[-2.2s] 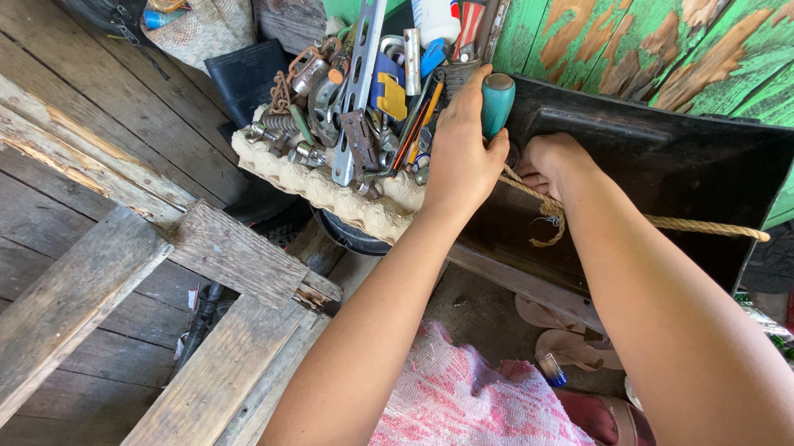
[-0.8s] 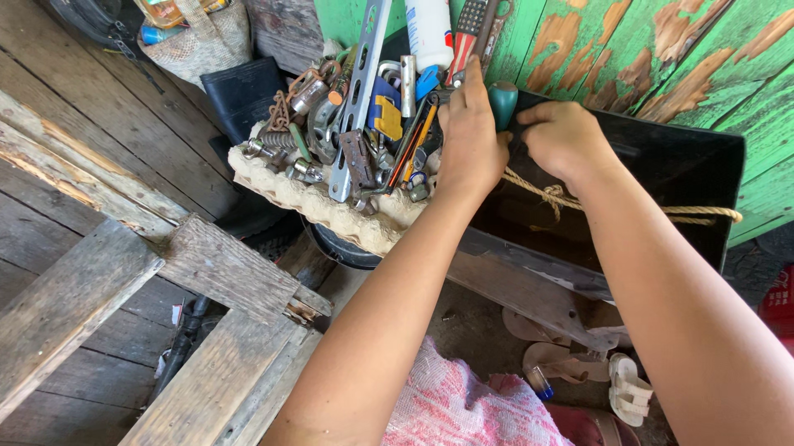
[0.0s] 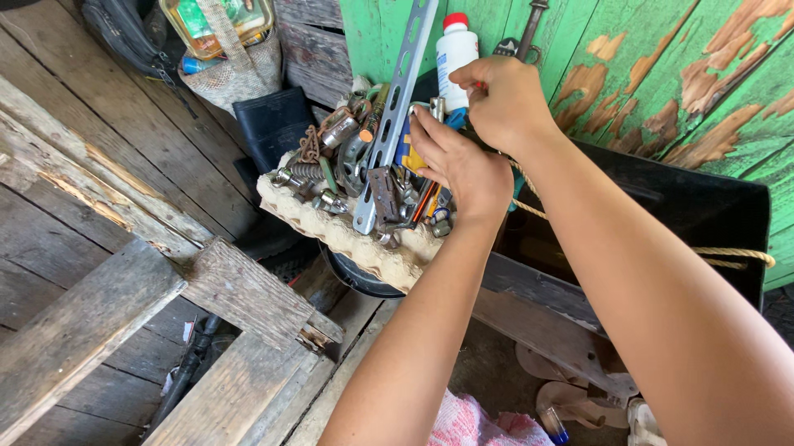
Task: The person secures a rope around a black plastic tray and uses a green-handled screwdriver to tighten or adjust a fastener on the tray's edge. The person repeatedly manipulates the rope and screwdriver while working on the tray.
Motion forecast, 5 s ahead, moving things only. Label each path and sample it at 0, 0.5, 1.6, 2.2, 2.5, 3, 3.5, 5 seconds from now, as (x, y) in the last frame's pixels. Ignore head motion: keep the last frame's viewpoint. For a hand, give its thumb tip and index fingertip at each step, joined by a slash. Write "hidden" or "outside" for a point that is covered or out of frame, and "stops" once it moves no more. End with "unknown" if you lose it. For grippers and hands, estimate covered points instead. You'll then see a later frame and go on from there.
bent steel socket wrench: (437, 110) (434, 107) (567, 156) (521, 211) (521, 206) hidden hidden hidden
left hand: (495, 141)/(412, 107) (504, 140)/(414, 104) (543, 156)/(482, 132) (520, 152)/(486, 138) (516, 156)/(480, 144) (515, 155)/(481, 144) (515, 151)/(484, 141) (513, 149)/(481, 142)
right hand: (471, 86)/(455, 73) (439, 115)/(436, 94) (586, 136)/(595, 131) (524, 196)/(525, 186) (529, 202)/(520, 193) (528, 212)/(514, 203) (522, 212)/(513, 197) (524, 224)/(511, 210)

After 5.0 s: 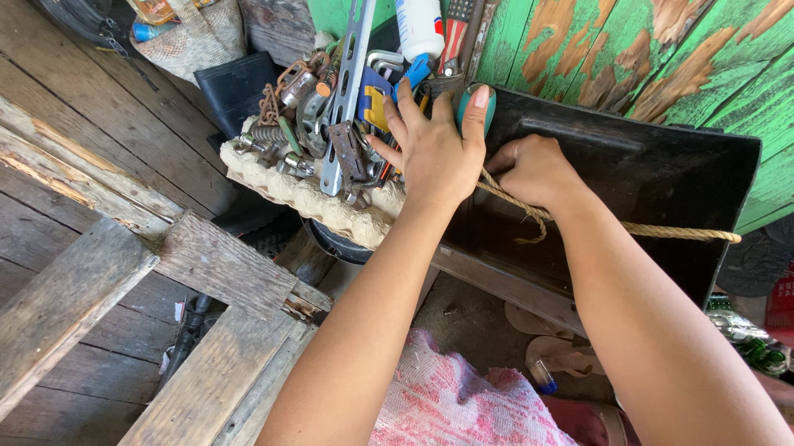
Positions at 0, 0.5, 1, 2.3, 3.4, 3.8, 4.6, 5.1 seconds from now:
teal-handled screwdriver: (475, 109) (474, 108) (477, 105) (498, 97) (498, 97) (498, 97) (510, 79) (512, 79)
rusty metal hinge plate: (346, 151) (346, 151) (346, 151) hidden (338, 106) (490, 30) hidden hidden
left hand: (481, 96)/(451, 94) (481, 96)/(452, 92) (483, 92)/(447, 81) (341, 84)/(334, 18) (335, 108)/(349, 102) (413, 70)/(418, 39) (508, 92)/(511, 45) (508, 91)/(515, 61)
right hand: (503, 181)/(490, 168) (504, 182)/(481, 168) (507, 158)/(491, 147) (395, 68)/(379, 30) (357, 110)/(361, 98) (521, 4)/outside (522, 104)/(525, 94) (528, 150)/(519, 137)

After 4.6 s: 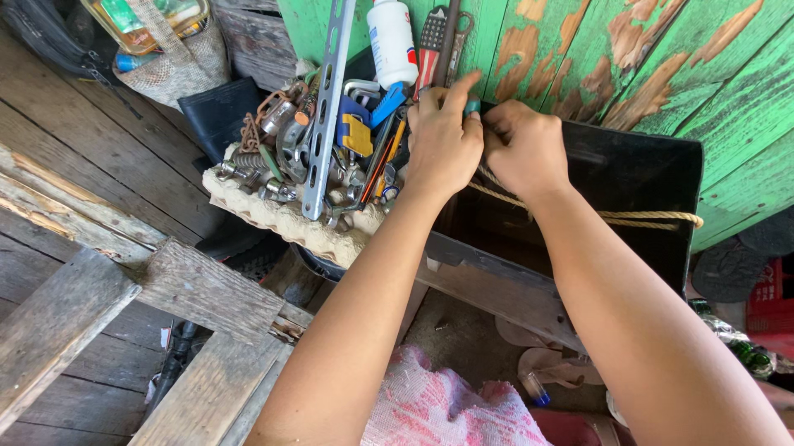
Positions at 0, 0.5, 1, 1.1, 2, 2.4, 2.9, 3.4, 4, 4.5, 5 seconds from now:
teal-handled screwdriver: (473, 109) (473, 109) (472, 110) (472, 110) (471, 112) (473, 105) (452, 119) (428, 135) stops
left hand: (474, 119)/(474, 77) (474, 118)/(479, 91) (474, 119)/(477, 93) (475, 120)/(477, 92) (475, 120)/(475, 91) (479, 114)/(481, 86) (483, 126)/(486, 84) (434, 102)/(432, 54) (351, 178)/(357, 156) (359, 198)/(354, 154) (352, 183)/(348, 140)
right hand: (488, 129)/(490, 120) (498, 170)/(489, 159) (505, 177)/(495, 172) (506, 177)/(494, 173) (513, 172)/(500, 158) (509, 165)/(498, 148) (499, 126)/(495, 120) (457, 108)/(451, 87) (374, 176)/(366, 169) (372, 196)/(369, 177) (371, 151)/(371, 136)

